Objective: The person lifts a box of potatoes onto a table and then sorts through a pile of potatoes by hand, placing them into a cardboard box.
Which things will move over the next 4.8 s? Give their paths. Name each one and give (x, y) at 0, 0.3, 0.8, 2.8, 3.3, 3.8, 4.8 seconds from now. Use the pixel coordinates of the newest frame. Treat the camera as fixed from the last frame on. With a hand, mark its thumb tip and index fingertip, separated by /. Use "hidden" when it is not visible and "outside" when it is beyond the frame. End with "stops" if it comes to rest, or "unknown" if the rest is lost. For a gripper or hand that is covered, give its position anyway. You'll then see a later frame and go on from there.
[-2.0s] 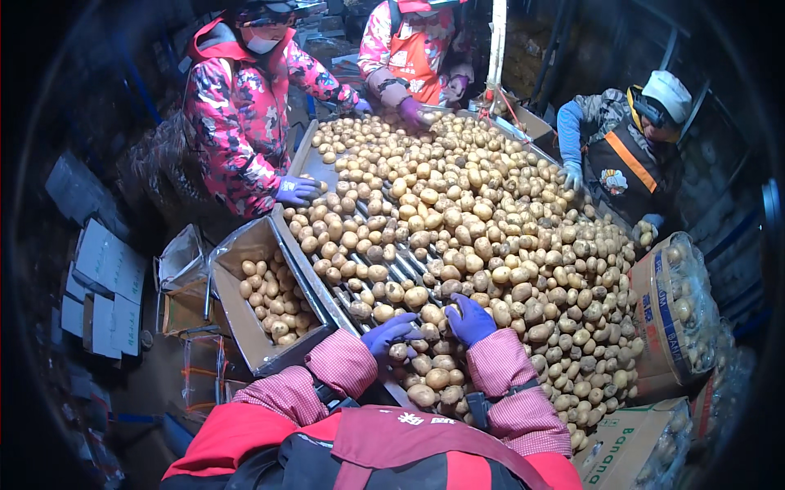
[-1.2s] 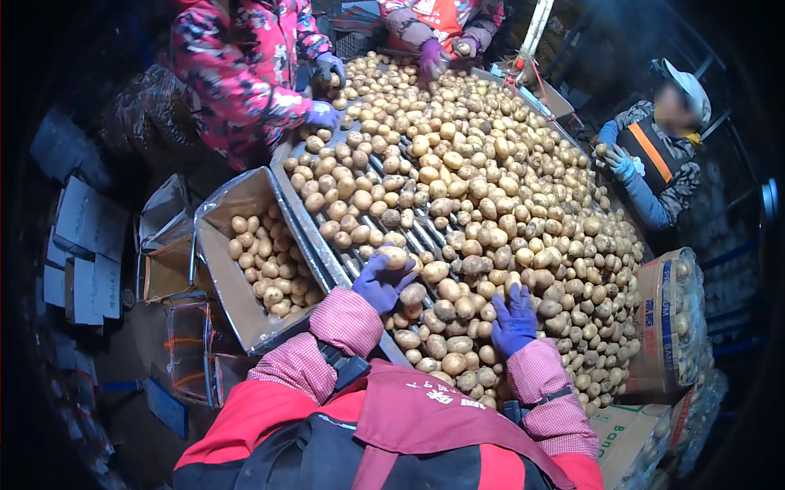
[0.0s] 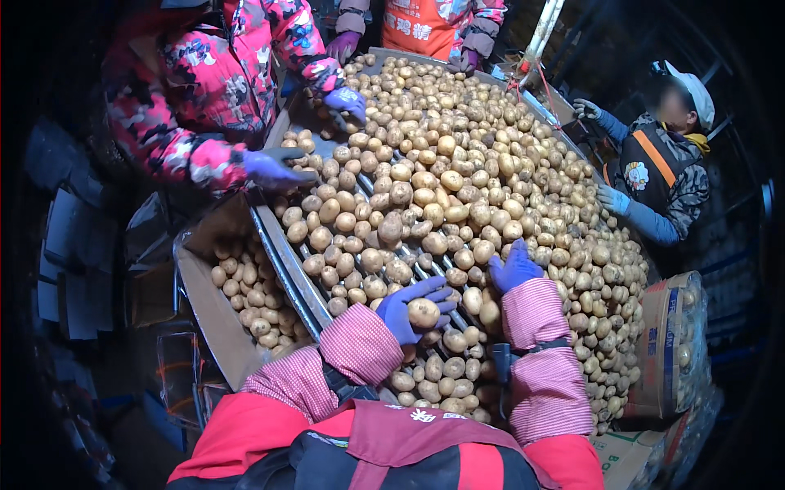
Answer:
round tan potato: (423, 312) (429, 322) (431, 319) (374, 330) (372, 353) (306, 374) (215, 393)
large oblong potato: hidden hidden (446, 293) (374, 297) (386, 319) (384, 353) (193, 375)
left hand: (433, 326)/(443, 283) (431, 293)/(452, 296) (424, 280)/(455, 290) (350, 299)/(378, 285) (377, 347)/(378, 295) (386, 376)/(373, 314) (181, 382)/(193, 366)
right hand: (493, 260)/(516, 242) (498, 261)/(512, 245) (500, 203)/(504, 197) (428, 328)/(429, 299) (417, 345)/(415, 310) (399, 357)/(392, 330) (462, 318)/(467, 297)

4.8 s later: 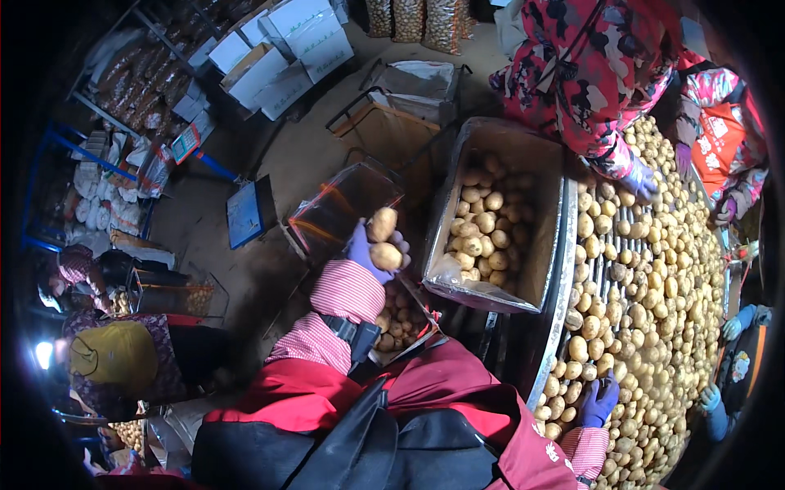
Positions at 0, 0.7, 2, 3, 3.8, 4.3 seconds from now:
round tan potato: (385, 256) (487, 259) hidden hidden hidden hidden
round tan potato: hidden hidden hidden hidden (593, 277) (562, 360)
left hand: (363, 218)/(390, 218) (473, 229)/(496, 241) (560, 381)/(596, 353) (601, 263)/(611, 237) (570, 326)/(592, 305) (581, 348)/(580, 362)
right hand: (595, 383)/(609, 372) (589, 387)/(605, 376) (567, 446)/(601, 435) (555, 403)/(574, 381) (664, 331)/(674, 327) (615, 321)/(621, 310)

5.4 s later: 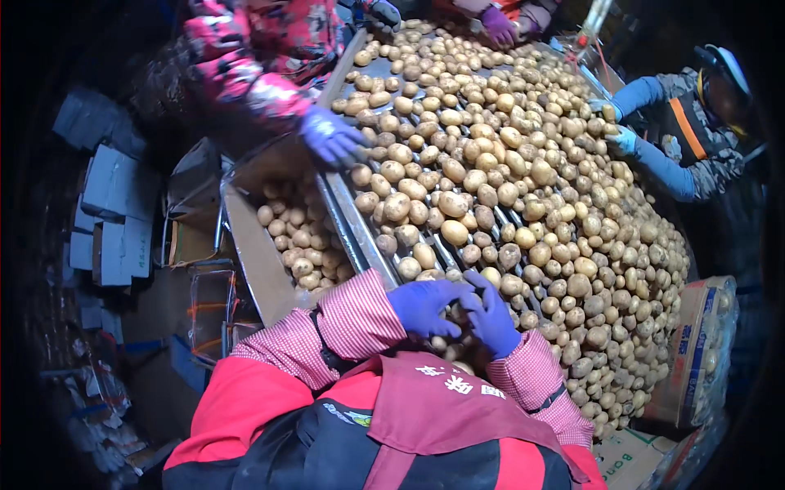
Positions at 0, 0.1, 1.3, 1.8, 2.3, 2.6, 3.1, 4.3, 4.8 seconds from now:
oval yellow potato: hidden hidden hidden hidden hidden hidden (498, 269) (499, 263) (499, 303)
left hand: (460, 327)/(474, 294) (458, 332)/(472, 300) (414, 259)/(421, 246) (438, 166)/(430, 139) (451, 234)/(453, 213) (481, 281)/(497, 267) (491, 298)/(501, 261) (495, 281)/(501, 243) (481, 300)/(515, 281)
right hand: (455, 306)/(467, 276) (467, 295)/(468, 279) (491, 301)/(492, 285) (476, 297)/(487, 270) (492, 291)/(497, 274) (516, 260)/(536, 236) (516, 246)/(512, 230) (492, 268)/(504, 246) (526, 244)/(535, 228)

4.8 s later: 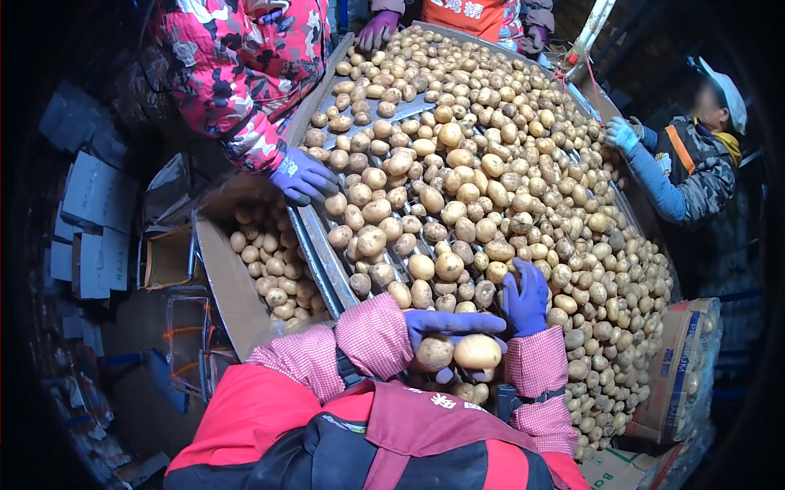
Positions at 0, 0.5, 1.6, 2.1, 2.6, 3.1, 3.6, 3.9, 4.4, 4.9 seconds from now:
brownish potato: hidden hidden hidden (357, 202) (263, 279) hidden hidden hidden hidden hidden
left hand: (459, 352)/(495, 326) (299, 259)/(300, 224) (469, 165)/(450, 148) (331, 164)/(372, 174) (266, 262)/(271, 255) (462, 167)/(456, 149) (474, 186)/(492, 159) (482, 183)/(497, 158) (312, 226)/(311, 191) (490, 202)/(495, 178)
right hand: (508, 278)/(517, 262) (493, 282)/(508, 259) (488, 288)/(501, 261) stops

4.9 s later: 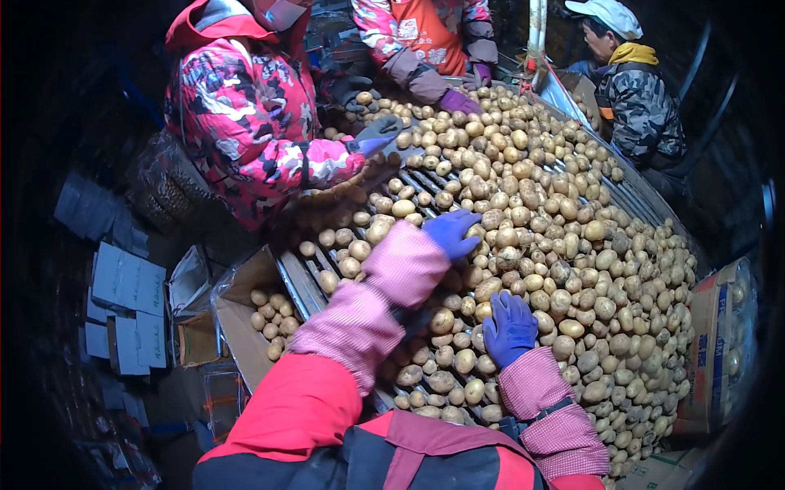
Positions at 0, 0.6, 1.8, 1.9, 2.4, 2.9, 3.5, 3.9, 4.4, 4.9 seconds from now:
oval yellow potato: (475, 233) (441, 265) (261, 394) (260, 395) (238, 379) hidden hidden hidden hidden hidden
left hand: (476, 247)/(478, 221) (442, 284)/(455, 236) (242, 385)/(256, 378) (240, 385)/(255, 379) (208, 389)/(225, 365) (346, 388)/(347, 356) (422, 277)/(419, 252) (415, 346)/(413, 313) (399, 356)/(396, 324) (401, 359)/(399, 329)

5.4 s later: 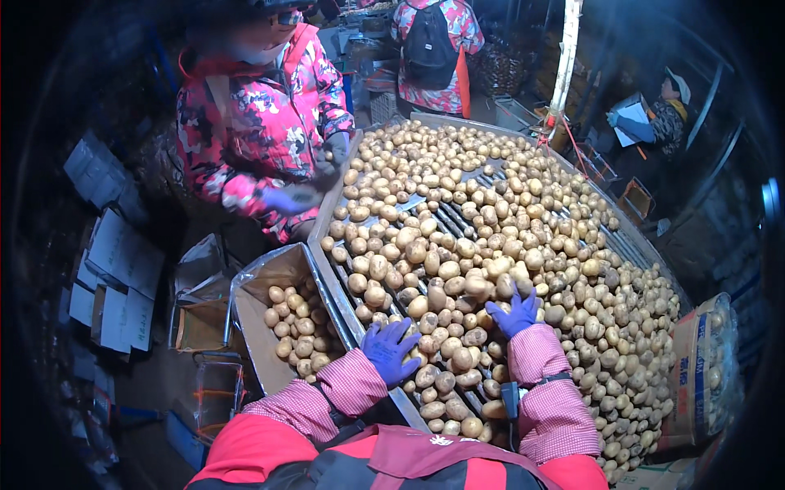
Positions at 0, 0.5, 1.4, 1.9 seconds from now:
right hand: (484, 310)/(514, 282) (440, 373)/(453, 332) (567, 370)/(601, 337) (508, 281)/(526, 241)

